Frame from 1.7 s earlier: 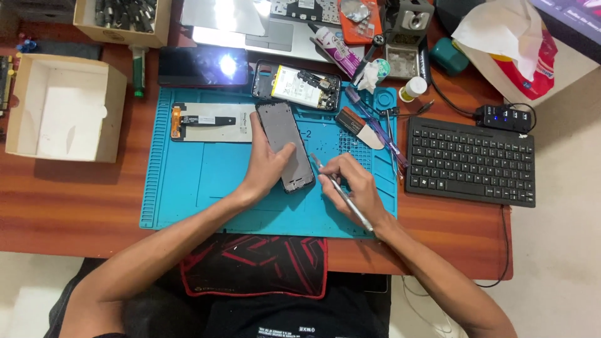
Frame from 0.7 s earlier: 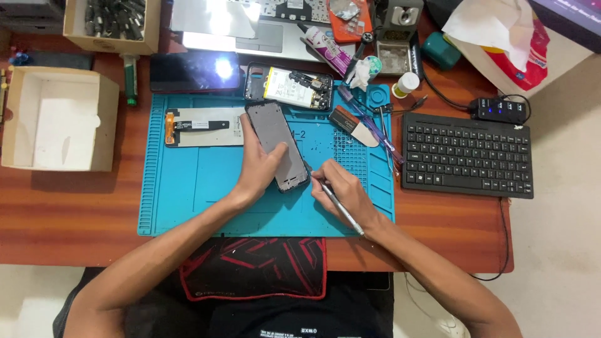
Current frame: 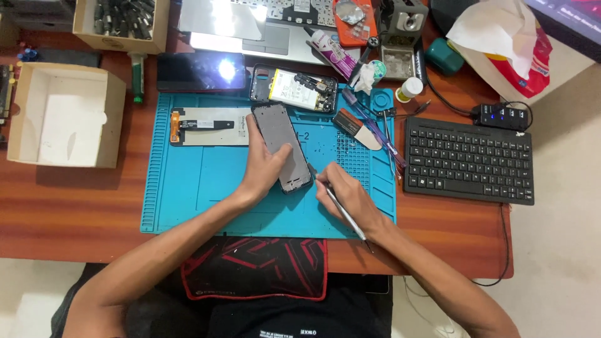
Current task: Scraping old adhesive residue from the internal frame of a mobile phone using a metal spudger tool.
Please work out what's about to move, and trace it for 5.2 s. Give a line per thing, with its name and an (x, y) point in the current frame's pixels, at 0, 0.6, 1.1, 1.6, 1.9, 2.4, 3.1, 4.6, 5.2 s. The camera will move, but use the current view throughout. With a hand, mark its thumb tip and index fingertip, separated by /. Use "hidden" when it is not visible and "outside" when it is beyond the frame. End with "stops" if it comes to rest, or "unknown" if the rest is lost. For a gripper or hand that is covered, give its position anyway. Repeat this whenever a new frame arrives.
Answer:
gray phone frame with black rim: (282, 147) (282, 149) (283, 151) (284, 151) (284, 151) (282, 151) (287, 155) (287, 160) (287, 161)
silver metal spudger: (340, 207) (339, 205) (334, 195) (343, 207) (341, 207) (342, 209) (348, 190) (348, 206) (342, 206)
left hand: (293, 148)/(249, 114) (290, 149)/(248, 115) (292, 149)/(251, 115) (292, 152)/(251, 119) (296, 151)/(253, 117) (295, 147)/(249, 112) (293, 156)/(253, 120) (289, 149)/(276, 113) (290, 150)/(278, 115)
right hand: (316, 182)/(318, 183) (316, 180)/(318, 180) (312, 174)/(316, 174) (316, 183)/(320, 183) (316, 183)/(322, 185) (314, 186)/(320, 187) (324, 162)/(321, 161) (319, 181)/(323, 180) (315, 180)/(319, 182)

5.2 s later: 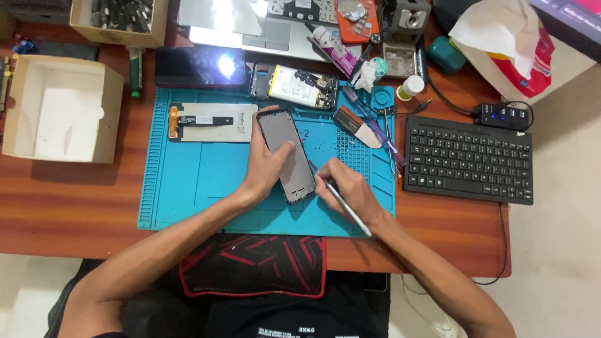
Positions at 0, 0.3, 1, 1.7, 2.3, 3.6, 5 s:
silver metal spudger: (342, 202) (341, 199) (338, 193) (337, 190) (340, 193) (335, 207) (341, 201)

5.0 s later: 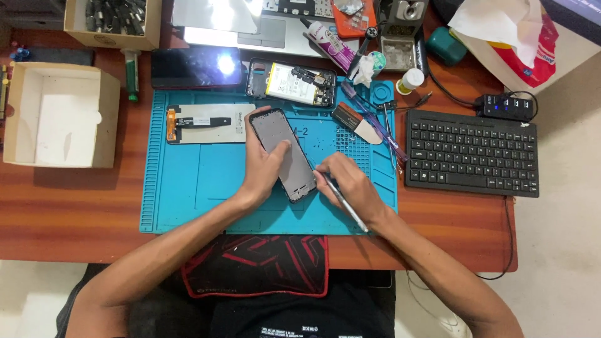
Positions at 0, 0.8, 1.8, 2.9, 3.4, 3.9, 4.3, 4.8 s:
right hand: (316, 173)/(318, 170) (320, 174)/(327, 174) (314, 181)/(316, 180) (314, 182)/(319, 185) (310, 175)/(315, 177) (322, 168)/(322, 166) (318, 174)/(319, 171) (313, 172)/(315, 171)

